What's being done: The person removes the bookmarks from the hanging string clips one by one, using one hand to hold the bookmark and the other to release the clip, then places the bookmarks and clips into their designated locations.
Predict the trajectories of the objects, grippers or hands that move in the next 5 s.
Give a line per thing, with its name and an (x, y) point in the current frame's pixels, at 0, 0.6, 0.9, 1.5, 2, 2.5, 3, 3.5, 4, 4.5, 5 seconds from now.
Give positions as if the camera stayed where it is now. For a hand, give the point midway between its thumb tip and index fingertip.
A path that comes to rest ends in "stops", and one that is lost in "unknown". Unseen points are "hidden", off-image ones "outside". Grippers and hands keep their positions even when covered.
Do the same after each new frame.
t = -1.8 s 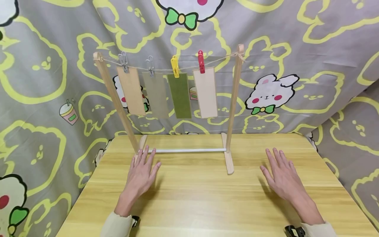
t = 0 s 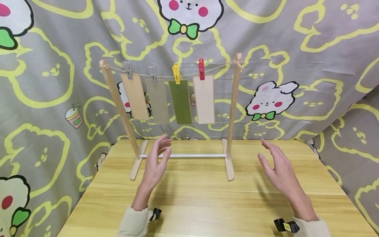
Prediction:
left hand: (168, 143) (174, 137) (178, 134) (185, 127) (186, 124) (189, 123) (194, 121) (199, 122) (202, 123) (201, 125) (199, 127)
right hand: (262, 148) (256, 143) (254, 142) (246, 134) (239, 126) (237, 116) (231, 112) (227, 110) (224, 107) (222, 99) (223, 89)

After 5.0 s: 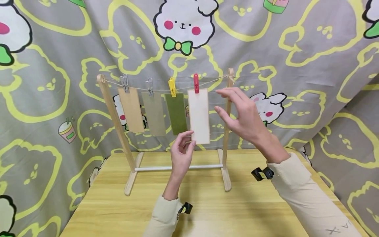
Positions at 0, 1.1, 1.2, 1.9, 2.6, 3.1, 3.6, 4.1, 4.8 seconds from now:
left hand: (195, 137) (191, 138) (191, 138) (191, 138) (190, 138) (189, 139) stops
right hand: (217, 100) (200, 77) (198, 75) (196, 74) (194, 76) (192, 75) (193, 75) (194, 74) (196, 65)

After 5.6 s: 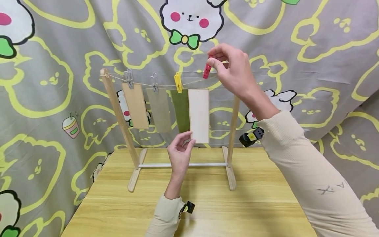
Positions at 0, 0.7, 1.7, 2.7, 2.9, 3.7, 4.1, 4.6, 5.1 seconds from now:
white bookmark: (199, 116) (199, 116) (199, 117) (204, 118) (204, 121) (202, 128) (200, 130) (197, 135) (198, 139)
red clothespin: (207, 70) (214, 77) (225, 97) (243, 115) (246, 118) (257, 132) (259, 138) (265, 141) (268, 143)
left hand: (193, 137) (193, 137) (196, 138) (200, 140) (200, 142) (197, 149) (195, 151) (193, 155) (193, 159)
right hand: (208, 56) (215, 67) (230, 90) (251, 112) (253, 115) (264, 129) (267, 136) (271, 140) (275, 141)

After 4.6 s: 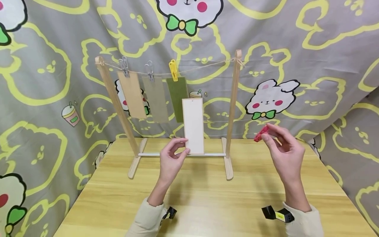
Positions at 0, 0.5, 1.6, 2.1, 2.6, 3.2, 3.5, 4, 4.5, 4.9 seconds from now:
white bookmark: (194, 126) (195, 130) (203, 143) (206, 148) (208, 151) (210, 158) (211, 160) (214, 166) (214, 171) (215, 175)
red clothespin: (262, 134) (265, 136) (270, 142) (269, 144) (263, 147) (259, 151) (258, 153) (261, 155) (258, 157) (254, 163)
left hand: (189, 146) (189, 150) (198, 162) (201, 166) (204, 169) (206, 174) (207, 176) (209, 182) (210, 186) (212, 189)
right hand: (268, 133) (272, 133) (274, 140) (273, 141) (265, 143) (261, 146) (261, 148) (262, 150) (260, 153) (256, 158)

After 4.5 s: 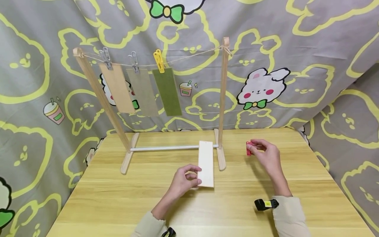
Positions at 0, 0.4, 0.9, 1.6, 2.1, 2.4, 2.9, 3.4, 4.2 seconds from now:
white bookmark: (206, 164) (207, 168) (208, 171) (209, 171) stops
red clothespin: (249, 148) (246, 154) (241, 158) (239, 162) (239, 163) (238, 164) stops
left hand: (202, 178) (204, 182) (205, 184) (206, 185) (207, 187) (206, 186) (204, 174) (203, 166) (197, 153)
right hand: (251, 144) (247, 149) (242, 153) (240, 157) (238, 159) (239, 158) (241, 156) (242, 153) (241, 150)

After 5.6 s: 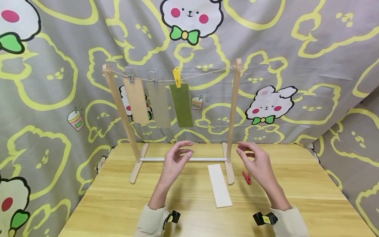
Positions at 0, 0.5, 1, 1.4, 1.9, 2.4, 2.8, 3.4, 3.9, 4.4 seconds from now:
left hand: (192, 149) (184, 145) (172, 140) (169, 134) (171, 128) (176, 126) (178, 126) (179, 130) (177, 130) (175, 130)
right hand: (239, 148) (235, 140) (227, 135) (218, 127) (209, 115) (202, 104) (196, 96) (191, 83) (185, 75) (180, 70)

